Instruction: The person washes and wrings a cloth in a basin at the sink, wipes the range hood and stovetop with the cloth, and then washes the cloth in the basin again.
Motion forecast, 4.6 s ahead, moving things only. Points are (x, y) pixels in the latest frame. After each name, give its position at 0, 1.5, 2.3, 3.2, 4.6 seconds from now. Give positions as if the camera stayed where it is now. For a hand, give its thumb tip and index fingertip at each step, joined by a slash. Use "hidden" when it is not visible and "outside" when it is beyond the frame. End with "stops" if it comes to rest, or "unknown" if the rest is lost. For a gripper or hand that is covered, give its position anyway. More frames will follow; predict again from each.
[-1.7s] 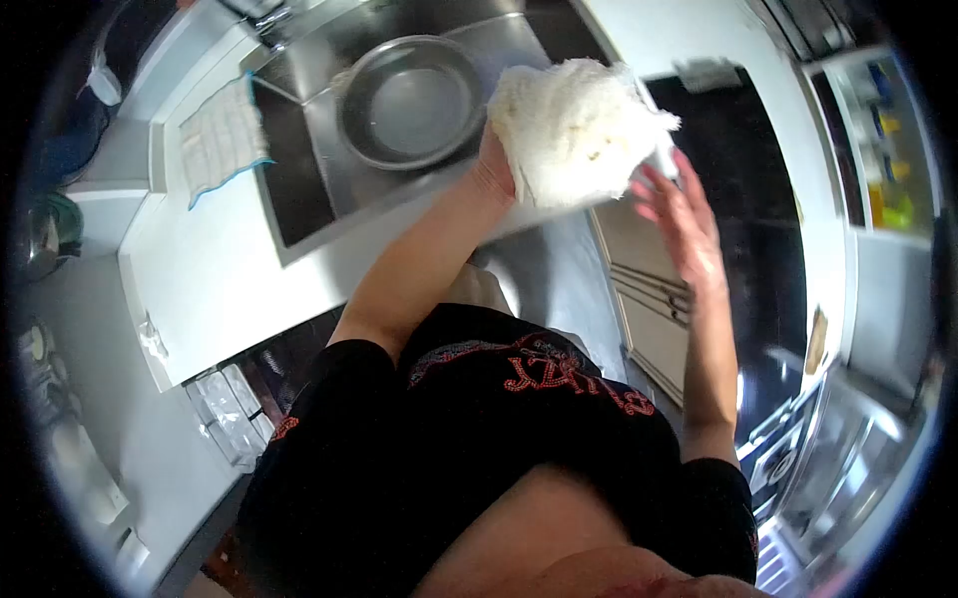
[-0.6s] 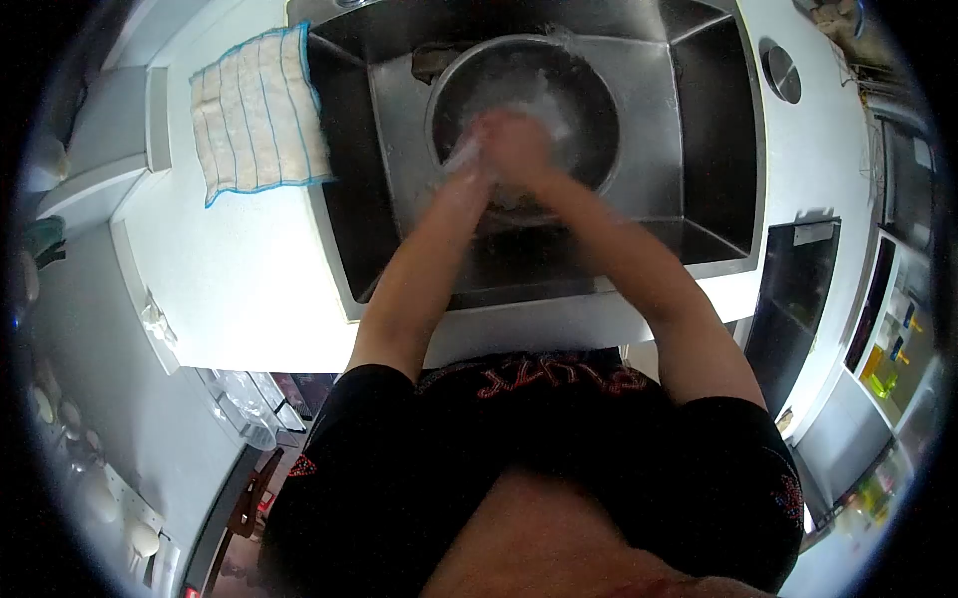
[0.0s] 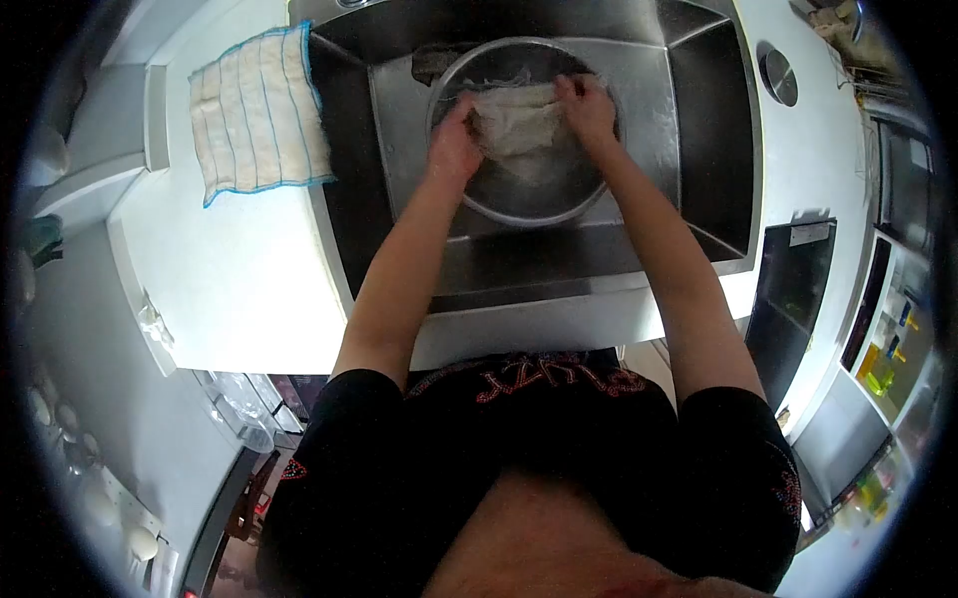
white cleaning cloth: (521, 123) (512, 134) (519, 125) (544, 120) (543, 118)
left hand: (488, 102)/(494, 105) (492, 110)/(487, 97) (499, 104)/(496, 96) (513, 114)/(527, 92) (486, 107)/(489, 103)
right hand: (546, 97)/(554, 95) (518, 120)/(522, 109) (539, 111)/(544, 109) (567, 98)/(562, 95) (596, 95)/(588, 96)

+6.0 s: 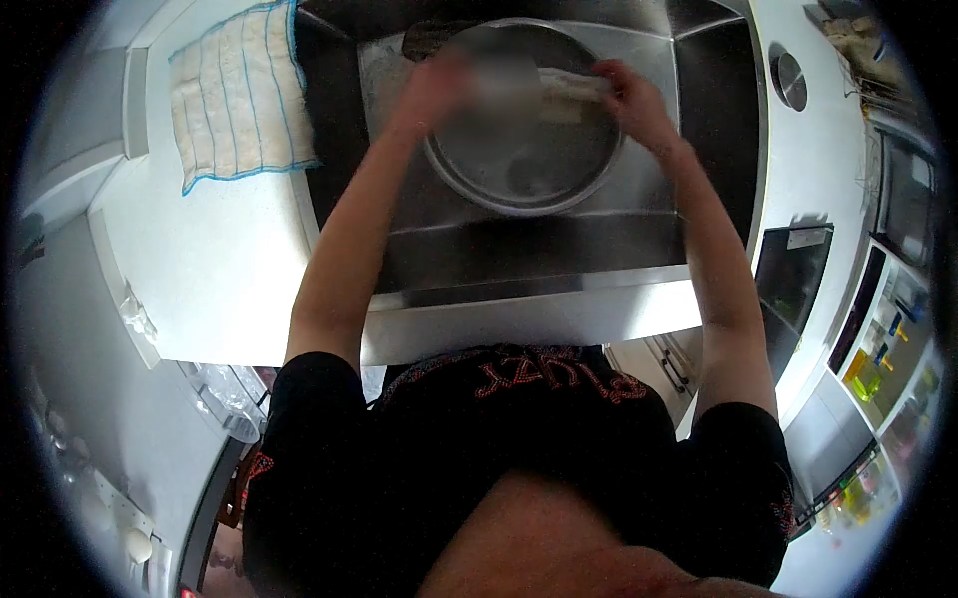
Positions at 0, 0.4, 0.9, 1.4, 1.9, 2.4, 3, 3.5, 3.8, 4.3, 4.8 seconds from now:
white cleaning cloth: (539, 90) (528, 93) (520, 151) (528, 100) (521, 112) (512, 111) (510, 121) (514, 104) (521, 108) (540, 140) (561, 117)
left hand: (476, 79)/(470, 76) (455, 74)/(463, 72) (491, 155)/(490, 133) (517, 123)/(521, 100) (489, 97)/(511, 94) (471, 96)/(475, 94) (482, 98)/(484, 93) (480, 93)/(476, 85) (500, 116)/(504, 112) (515, 99)/(540, 106) (552, 91)/(571, 89)
right hand: (600, 95)/(595, 77) (607, 82)/(599, 80) (542, 158)/(542, 137) (528, 113)/(537, 99) (466, 127)/(483, 115) (525, 97)/(532, 96) (543, 101)/(553, 98) (540, 85)/(550, 79) (547, 112)/(546, 95) (552, 136)/(534, 115) (553, 40)/(538, 61)

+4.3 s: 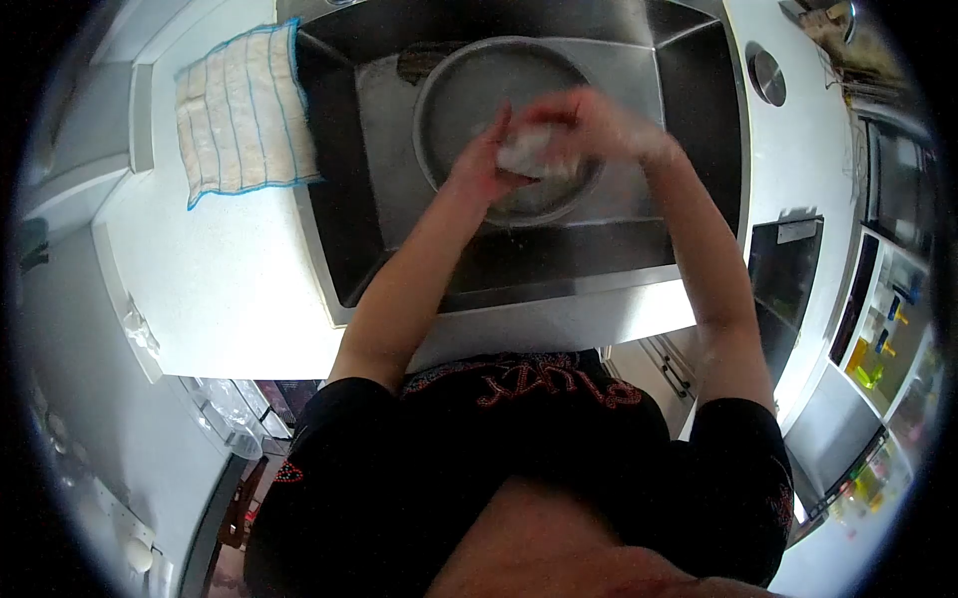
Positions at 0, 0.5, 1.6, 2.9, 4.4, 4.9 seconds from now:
white cleaning cloth: (530, 151) (548, 127) hidden (572, 122) (778, 425) (768, 451)
left hand: (505, 113)/(529, 119) (538, 102)/(556, 101) (583, 144)/(575, 141) (588, 142)/(558, 118) (783, 426)/(799, 412) (769, 455)/(790, 451)
right hand: (539, 145)/(523, 126) (538, 55)/(524, 76) (550, 72)/(554, 90) (586, 123)/(580, 124) (776, 438)/(801, 424) (776, 454)/(779, 449)

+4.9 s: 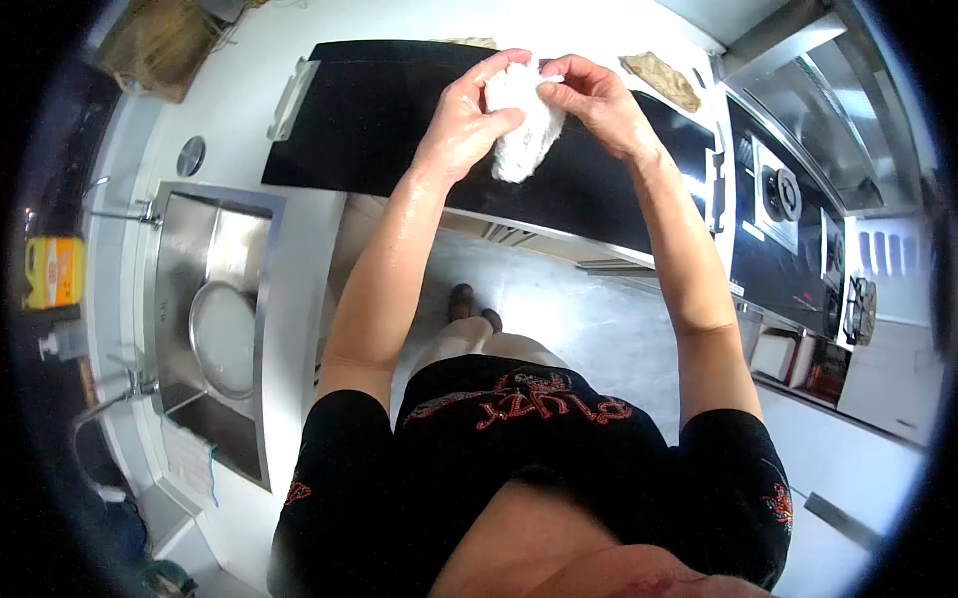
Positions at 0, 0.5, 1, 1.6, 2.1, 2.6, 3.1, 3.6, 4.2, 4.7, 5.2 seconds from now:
white cleaning cloth: (522, 117) (574, 79) (683, 101) (802, 242) (876, 222) (878, 165) (788, 32) (863, 132) (867, 141) (790, 30) (853, 109)
left hand: (524, 114)/(526, 59) (545, 92)/(531, 65) (643, 70)/(651, 66) (810, 222)/(811, 220) (740, 135)/(740, 124) stops
right hand: (544, 91)/(540, 82) (640, 55)/(637, 49) (737, 130)/(729, 109) (804, 266)/(799, 259) (890, 235)/(889, 230) (879, 156)/(878, 159) (796, 24)/(789, 22) (884, 135)/(879, 130) (874, 132)/(873, 129) (801, 23)/(797, 24) (860, 94)/(859, 93)

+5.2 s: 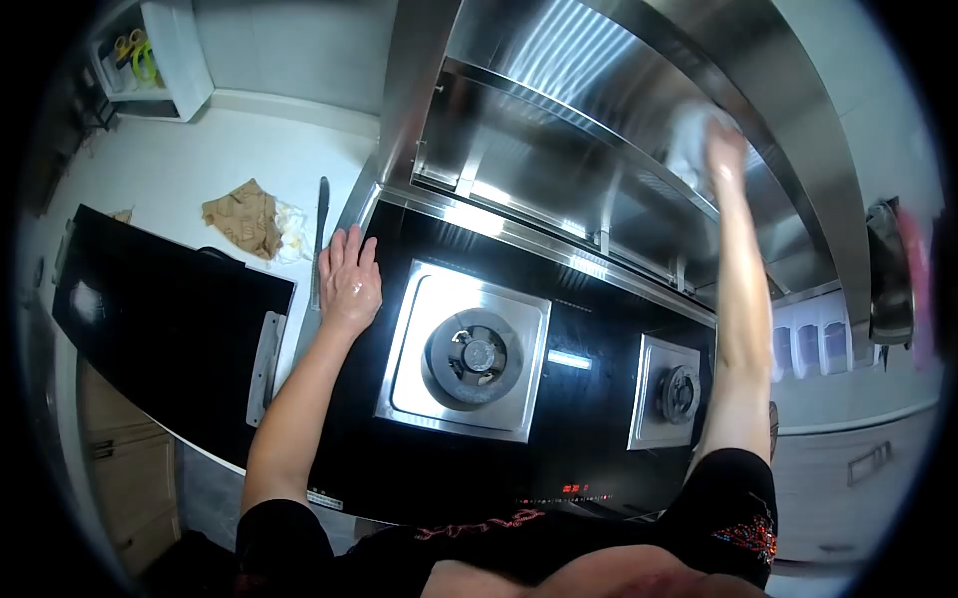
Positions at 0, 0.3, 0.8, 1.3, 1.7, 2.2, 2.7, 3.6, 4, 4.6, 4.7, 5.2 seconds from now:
white cleaning cloth: (692, 145) (483, 40) (502, 23) (488, 37) (712, 165) (793, 256) (684, 163) (649, 123) (777, 246) (722, 199) (692, 173) (511, 56)
right hand: (704, 108)/(709, 110) (477, 21)/(497, 32) (487, 22)/(491, 16) (521, 18)/(529, 16) (744, 146)/(740, 140) (793, 237)/(793, 239) (681, 166)/(684, 169) (713, 117)/(705, 109) (808, 233)/(803, 234) (717, 198)/(723, 202) (691, 174)/(695, 176) (515, 59)/(518, 60)

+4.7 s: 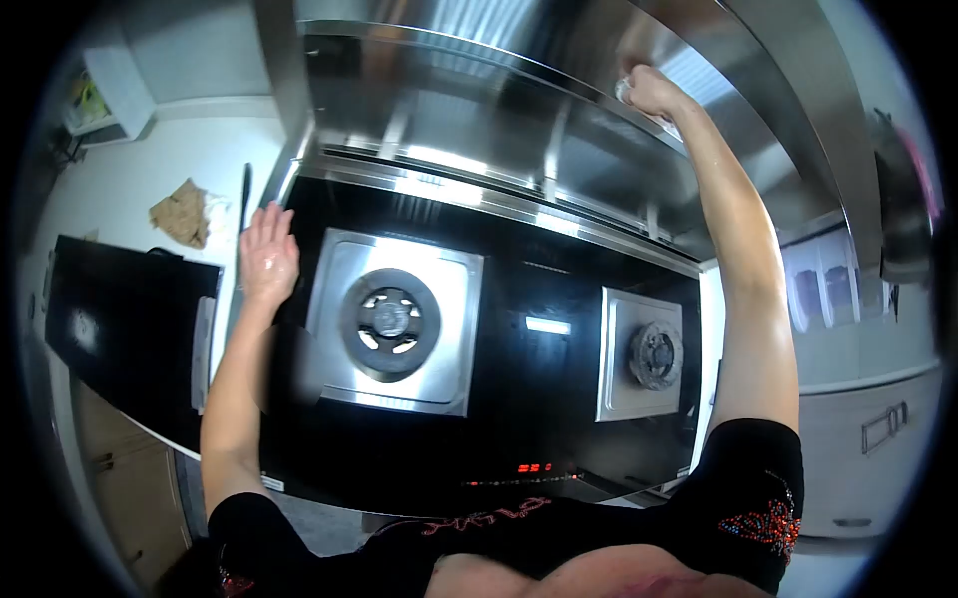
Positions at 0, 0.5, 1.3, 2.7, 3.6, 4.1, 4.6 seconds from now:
white cleaning cloth: (629, 93) (388, 4) (361, 3) (431, 31) outside (393, 14) (718, 143)
right hand: (626, 93)/(634, 96) (389, 6)/(398, 7) outside (476, 19)/(480, 21) (410, 5)/(410, 9) outside/(387, 5) (715, 147)/(718, 155)

